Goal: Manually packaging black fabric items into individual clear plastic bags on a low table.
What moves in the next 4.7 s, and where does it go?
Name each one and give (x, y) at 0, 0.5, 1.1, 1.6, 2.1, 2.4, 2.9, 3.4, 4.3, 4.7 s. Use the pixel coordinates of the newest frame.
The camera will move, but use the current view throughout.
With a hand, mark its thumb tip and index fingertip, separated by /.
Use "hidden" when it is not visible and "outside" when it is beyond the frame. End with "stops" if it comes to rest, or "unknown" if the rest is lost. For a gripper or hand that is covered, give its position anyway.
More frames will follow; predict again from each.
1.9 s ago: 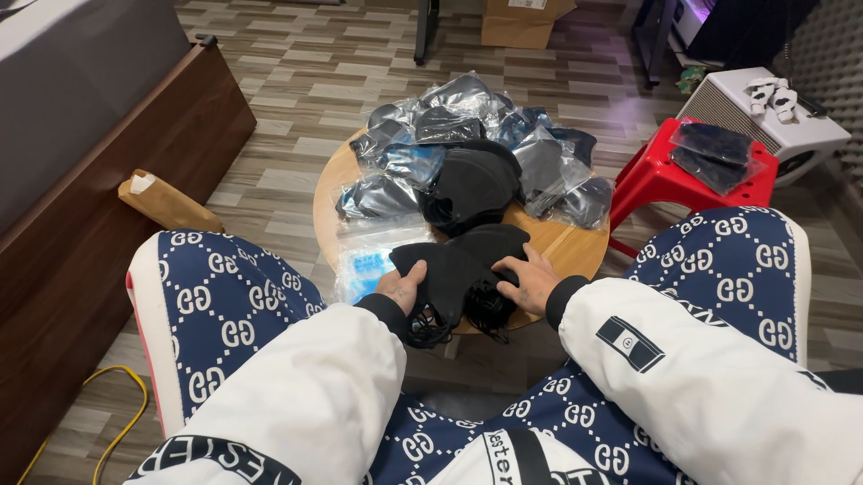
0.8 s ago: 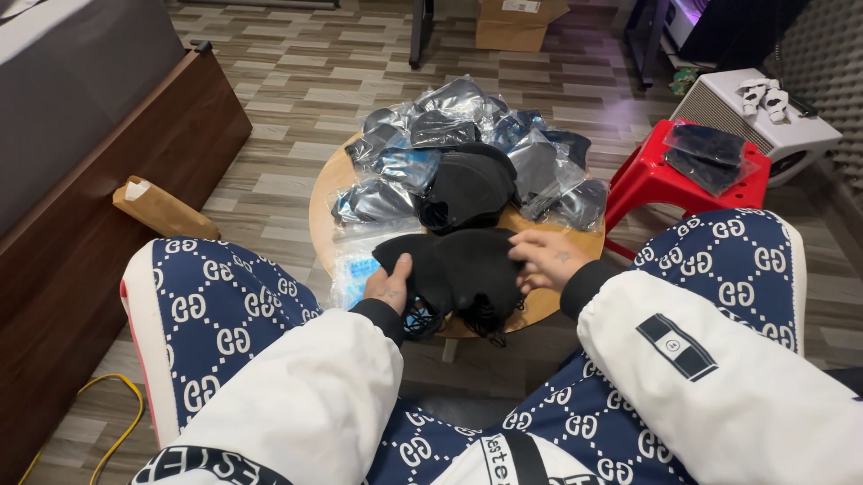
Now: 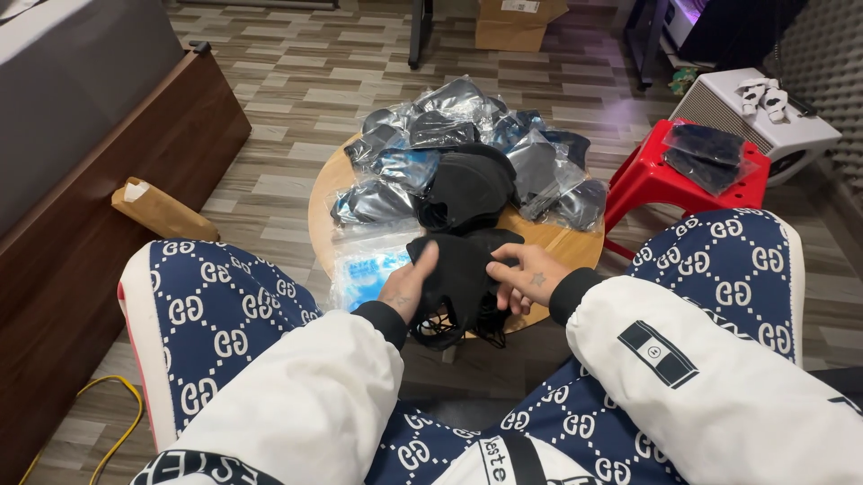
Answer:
bunch of black fabric masks: (452, 280) (454, 278) (456, 284) (418, 282) (421, 284) (424, 282) (404, 268) (436, 285) (453, 278) (454, 281)
black fabric mask: hidden hidden hidden (481, 258) (481, 258) (484, 261) (460, 276) (450, 276) hidden hidden
left hand: (450, 236)/(440, 257) (423, 219)/(426, 243) (444, 237)/(445, 259) (413, 264)/(392, 271) (417, 264)/(395, 271) (420, 262)/(396, 268) (407, 252)/(382, 264) (433, 263)/(427, 262) (412, 226)/(423, 221) (416, 226)/(424, 240)
right hand: (492, 268)/(494, 261) (484, 259)/(484, 273) (481, 254)/(477, 266) (494, 273)/(496, 269) (493, 282)/(491, 273) (509, 259)/(513, 254) (499, 259)/(495, 251) (487, 264)/(492, 262) (478, 255)/(475, 269) (478, 253)/(475, 268)

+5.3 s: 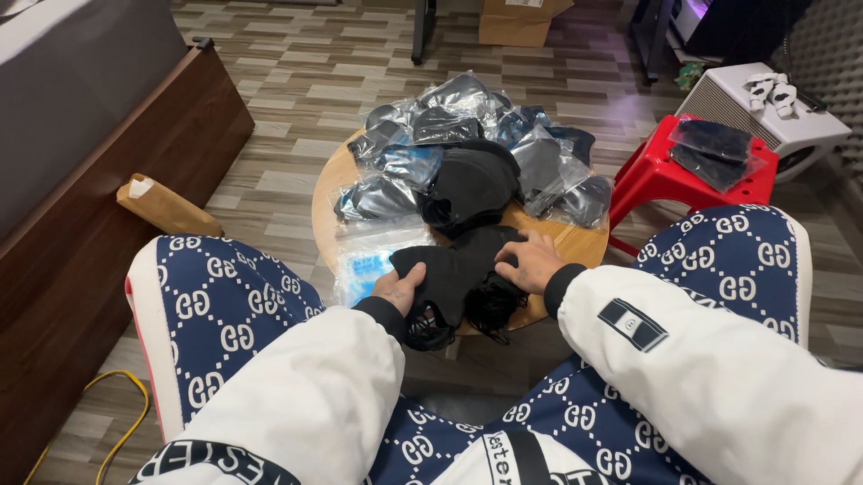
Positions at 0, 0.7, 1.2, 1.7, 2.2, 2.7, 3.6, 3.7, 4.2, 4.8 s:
bunch of black fabric masks: (433, 283) (437, 285) (427, 277) (429, 275) (451, 281) (462, 279) (486, 247) stops
clear plastic bag: (371, 263) (371, 263) (371, 263) (371, 263) (371, 263) (371, 263) (371, 263) (371, 263) (397, 264) (407, 264)
black fabric mask: hidden (490, 251) (498, 250) (458, 267) (463, 274) hidden hidden hidden hidden hidden
left hand: (431, 264)/(411, 269) (433, 262)/(410, 268) (423, 256)/(403, 265) (431, 248)/(421, 262) (440, 253)/(432, 258) (446, 240)/(436, 254) (425, 275)/(405, 277) (430, 283)/(413, 278) (377, 269)/(349, 258) (405, 243)/(392, 239)
right hand: (496, 266)/(499, 260) (504, 266)/(502, 263) (520, 231)/(521, 211) (494, 255)/(490, 248) (491, 261)/(497, 256) (489, 259)/(491, 252) (503, 235)/(510, 232) (506, 235)/(513, 232) (504, 235)/(513, 233) (499, 233)/(504, 224)

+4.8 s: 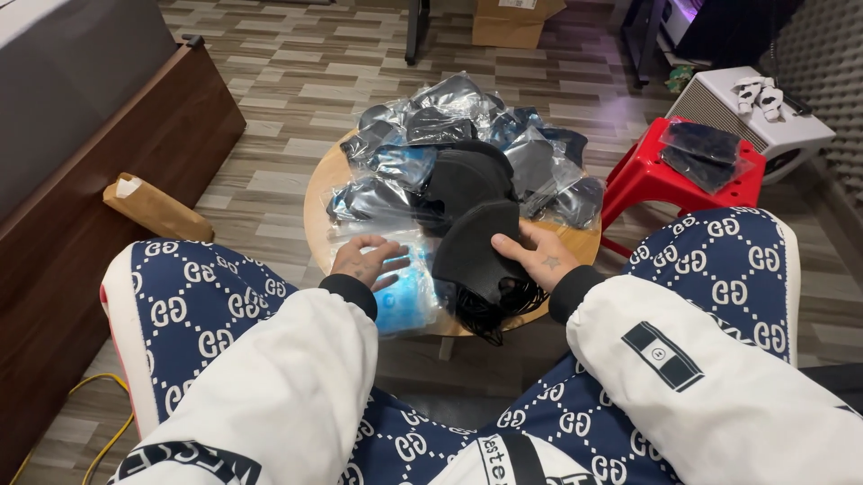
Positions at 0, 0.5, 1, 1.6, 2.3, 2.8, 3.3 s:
bunch of black fabric masks: (480, 248) (497, 213) (484, 257) (457, 298) (465, 266) (444, 259) (422, 229)
clear plastic bag: (391, 269) (439, 289) (447, 291) (456, 299) (467, 266) (443, 258) (427, 224)
left hand: (397, 246)/(384, 242) (440, 254)/(423, 241) (461, 272)/(449, 259) (471, 272)/(466, 243) (451, 261)/(438, 254) (428, 253)/(413, 253) (408, 225)/(394, 233)
right hand: (491, 237)/(496, 227) (513, 199)/(514, 189) (482, 260)/(473, 242) (477, 289)/(466, 279) (474, 264)/(479, 261) (478, 253)/(483, 255) (484, 254)/(483, 259)

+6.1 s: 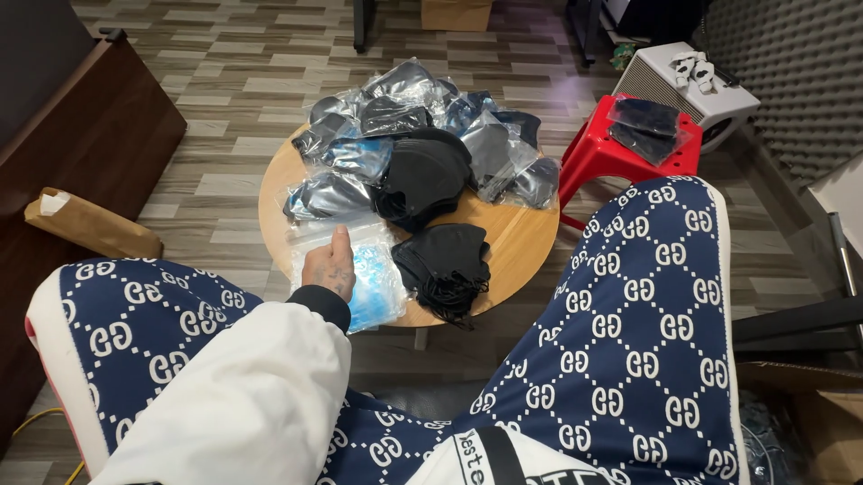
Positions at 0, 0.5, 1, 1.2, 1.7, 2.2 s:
left hand: (339, 225)/(354, 264) (337, 231)/(347, 273) (350, 232)/(352, 264) (354, 233)/(356, 262) (360, 244)/(359, 273) (374, 247)/(369, 273)

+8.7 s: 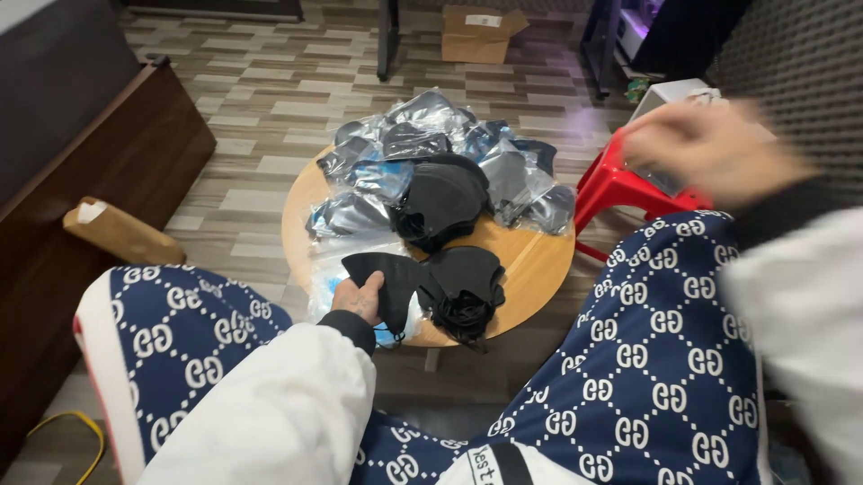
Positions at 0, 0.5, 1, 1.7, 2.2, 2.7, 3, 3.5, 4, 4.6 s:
black fabric mask: (386, 282) (389, 285) (394, 286) (390, 280) (409, 292) (428, 296) (437, 283) (446, 287) (433, 292) (407, 293)
black fabric mask: (467, 273) (467, 273) (467, 273) (482, 253) (436, 289) (436, 295) (441, 282) (449, 286) (439, 292) (409, 292)
left hand: (376, 274)/(372, 286) (376, 274)/(365, 287) (382, 275)/(370, 284) (382, 270)/(370, 280) (417, 270)/(409, 279) (417, 253)/(410, 278) (398, 240)/(398, 239) (402, 243)/(416, 247) (426, 272)/(422, 284) (393, 278)/(383, 290)
right hand: (639, 139)/(633, 137) (476, 290)/(468, 277) (490, 260)/(494, 245) (514, 231)/(506, 228) (462, 272)/(464, 269) (459, 273)/(460, 267) (462, 261)/(460, 265) (462, 258)/(459, 268) (459, 264)/(457, 272) (490, 287)/(484, 273)

